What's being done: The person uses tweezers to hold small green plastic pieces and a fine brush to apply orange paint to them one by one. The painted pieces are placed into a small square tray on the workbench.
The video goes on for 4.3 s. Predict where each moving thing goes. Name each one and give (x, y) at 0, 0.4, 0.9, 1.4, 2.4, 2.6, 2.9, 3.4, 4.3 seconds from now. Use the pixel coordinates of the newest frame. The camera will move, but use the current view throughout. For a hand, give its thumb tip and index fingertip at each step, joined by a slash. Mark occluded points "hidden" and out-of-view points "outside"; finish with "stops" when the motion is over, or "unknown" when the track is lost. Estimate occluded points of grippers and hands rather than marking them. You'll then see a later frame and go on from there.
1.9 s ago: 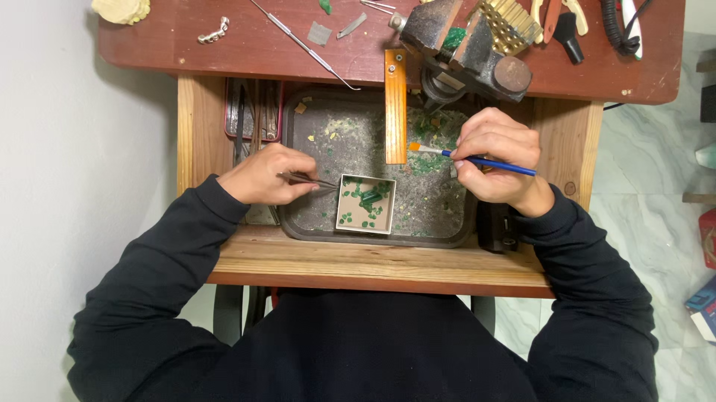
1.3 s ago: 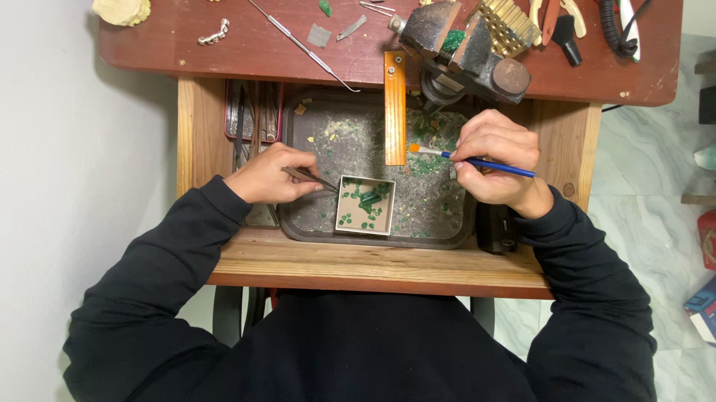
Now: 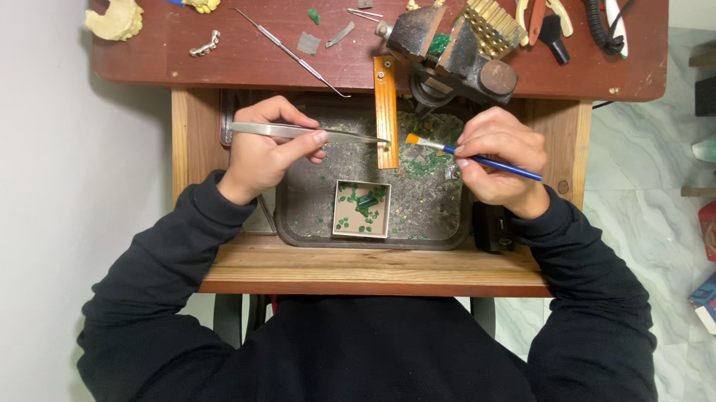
blue-handled brush: (474, 157) (454, 168) (461, 170) (452, 172) (445, 177) stops
left hand: (323, 135)/(316, 125) (335, 141)/(327, 133) (331, 140)/(323, 131) (328, 143)/(322, 133) (328, 145)/(321, 134) (328, 146)/(320, 134) (328, 143)/(322, 134) (334, 144)/(328, 135) (333, 136)/(327, 130)
right hand: (453, 151)/(457, 158) (437, 161)/(439, 171) (442, 164)/(443, 174) (435, 165)/(436, 177) (430, 170)/(430, 181) (431, 170)/(429, 181) (431, 172)/(430, 181) (429, 172)/(427, 180) (432, 167)/(428, 173)

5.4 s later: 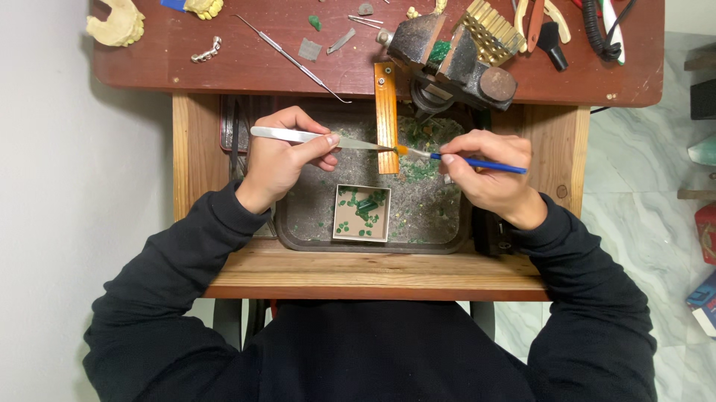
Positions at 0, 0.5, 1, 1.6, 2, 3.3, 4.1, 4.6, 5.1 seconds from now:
metal tweezers: (321, 140) (320, 141) (321, 140) (321, 141) (322, 141) (321, 140) (321, 142) (348, 195) (349, 195)
blue-handled brush: (461, 160) (452, 171) (441, 181) (441, 182) (437, 183) (448, 183) (450, 184) (469, 156) (462, 170)
left hand: (336, 138)/(330, 135) (337, 138)/(329, 135) (337, 138)/(328, 136) (336, 140)/(328, 136) (336, 141)/(328, 135) (336, 139)/(328, 135) (334, 140)/(327, 136) (343, 216)/(346, 211) (340, 218)/(343, 211)
right hand: (444, 149)/(443, 153) (435, 163)/(432, 166) (425, 174)/(424, 175) (427, 173)/(425, 176) (420, 176)/(423, 177) (439, 177)/(433, 184) (437, 180)/(432, 183) (453, 153)/(451, 155) (445, 167)/(443, 176)

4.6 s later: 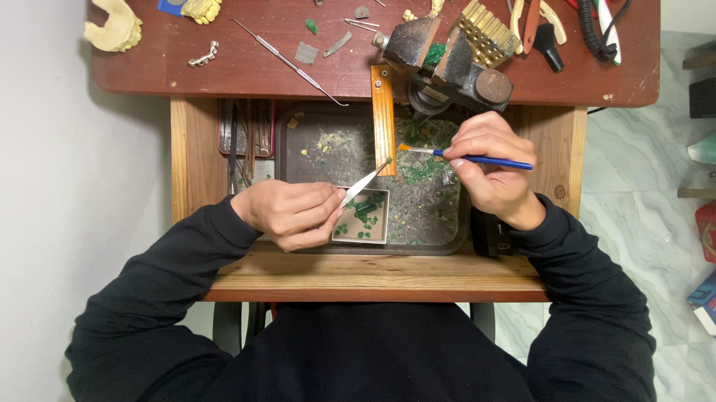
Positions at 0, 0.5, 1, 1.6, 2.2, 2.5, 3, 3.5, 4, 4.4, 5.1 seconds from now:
metal tweezers: (345, 198) (346, 198) (347, 197) (347, 198) (344, 233) (328, 214) (292, 197) (296, 207) (297, 206) (266, 181) (344, 202)
blue-handled brush: (465, 157) (458, 172) (459, 171) (456, 172) (469, 170) (463, 173) (460, 173) (455, 176) (455, 176) (471, 174) (455, 165)
small green plastic piece: hidden hidden hidden hidden hidden hidden hidden (317, 227) (317, 229) (336, 168) (385, 158)
left hand: (340, 219)/(343, 213) (337, 221)/(340, 213) (337, 222)/(341, 213) (338, 221)/(341, 214) (333, 254)/(338, 248) (329, 218)/(327, 219) (296, 202)/(298, 201) (302, 218)/(300, 215) (304, 218)/(303, 216) (282, 184)/(281, 183) (338, 217)/(343, 211)
right hand: (449, 155)/(447, 157) (442, 169)/(440, 178) (442, 171)/(438, 180) (440, 169)/(438, 176) (453, 164)/(450, 173) (445, 169)/(445, 179) (442, 168)/(442, 179) (437, 170)/(438, 181) (437, 171)/(438, 180) (454, 171)/(452, 177) (440, 161)/(438, 165)

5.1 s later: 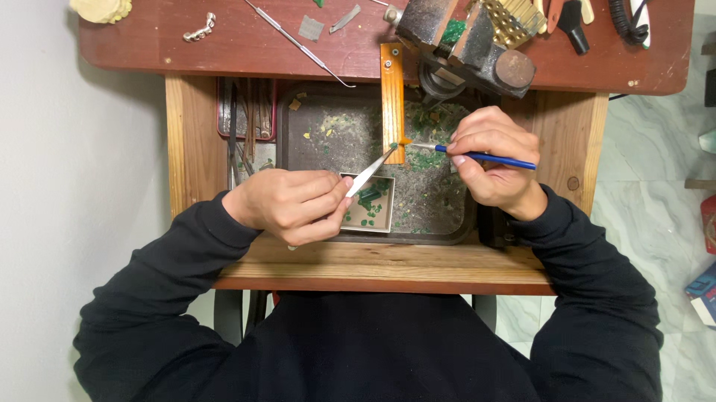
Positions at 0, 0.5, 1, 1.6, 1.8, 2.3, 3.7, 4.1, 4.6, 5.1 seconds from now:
metal tweezers: (349, 192) (350, 197) (351, 194) (351, 196) (352, 195) (353, 192) (343, 191) (326, 155) (323, 134) (323, 134)
blue-handled brush: (468, 154) (461, 157) (458, 158) (455, 159) (453, 158) (467, 152) (457, 162) (478, 152) (456, 163) (459, 166)
left hand: (343, 208)/(349, 202) (344, 216)/(348, 207) (344, 218)/(350, 205) (348, 216)/(350, 204) (347, 215)/(351, 203) (350, 213)/(351, 203) (344, 201)/(349, 195) (338, 159)/(333, 155) (328, 131)/(322, 128) (329, 129)/(322, 127)
right hand: (452, 149)/(450, 154) (443, 153)/(442, 160) (445, 156)/(441, 162) (441, 159)/(439, 167) (440, 157)/(439, 165) (452, 150)/(447, 157) (445, 160)/(440, 166) (463, 148)/(460, 151) (447, 162)/(440, 169) (448, 161)/(443, 168)

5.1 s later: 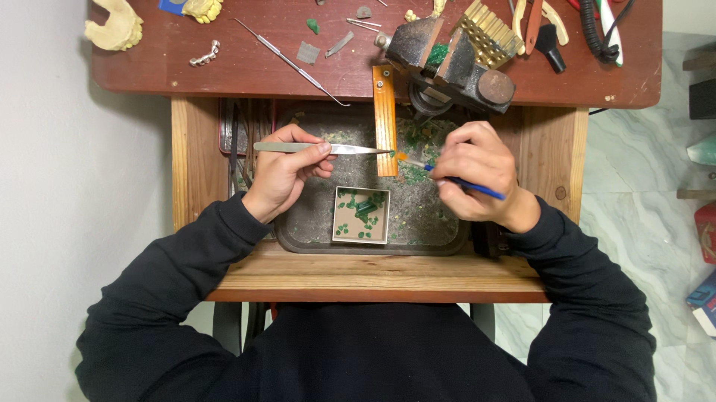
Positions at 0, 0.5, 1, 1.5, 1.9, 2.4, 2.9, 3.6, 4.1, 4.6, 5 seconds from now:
metal tweezers: (321, 148) (322, 148) (322, 147) (321, 147) (321, 148) (352, 206) (351, 206) (333, 216) (283, 175) (320, 176) (285, 191)
blue-handled brush: (450, 176) (453, 175) (443, 170) (459, 171) (454, 171) (465, 170) (457, 173) (465, 169) (456, 175) (457, 192) (458, 191)
small square box: (361, 216) (361, 216) (361, 216) (361, 216) (361, 216) (361, 216) (361, 216) (361, 216) (345, 211) (362, 220) (366, 216)
left hand: (326, 144)/(320, 143) (326, 144)/(320, 143) (326, 144)/(319, 142) (325, 145)/(320, 142) (326, 145)/(320, 143) (344, 231)/(348, 221) (342, 233)/(346, 221) (335, 218)/(335, 219) (297, 184)/(298, 178) (333, 184)/(332, 177) (292, 201)/(292, 197)
right hand: (439, 172)/(435, 179) (441, 172)/(435, 177) (436, 168)/(430, 174) (446, 166)/(441, 175) (444, 165)/(441, 173) (449, 167)/(448, 173) (444, 167)/(442, 176) (449, 164)/(449, 172) (441, 172)/(439, 178) (441, 187)/(441, 197) (441, 185)/(441, 193)

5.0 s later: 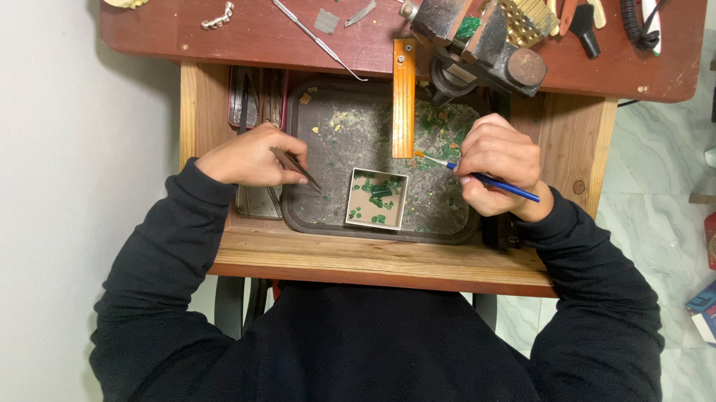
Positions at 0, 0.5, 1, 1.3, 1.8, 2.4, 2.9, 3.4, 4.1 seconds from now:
metal tweezers: (294, 166) (304, 167) (300, 155) (277, 120) (329, 115) stops
blue-handled brush: (477, 175) (478, 175) (479, 175) (487, 172) (481, 159) (473, 158) (476, 159) (462, 159) (468, 160)
small green plastic piece: (324, 199) (324, 199) (332, 192) (353, 137) (409, 134) stops
left hand: (300, 177)/(301, 173) (310, 179)/(312, 176) (310, 164)/(311, 160) (296, 122)/(291, 111) (348, 116)/(341, 107) (351, 119)/(344, 108) (347, 117)/(339, 111) (346, 108)/(337, 107) (346, 109)/(337, 106)
right hand: (458, 168)/(458, 177) (460, 168)/(459, 177) (460, 166)/(460, 177) (470, 164)/(468, 174) (464, 151)/(464, 156) (455, 151)/(455, 158) (458, 153)/(460, 161) (449, 156)/(449, 163) (455, 153)/(454, 163)

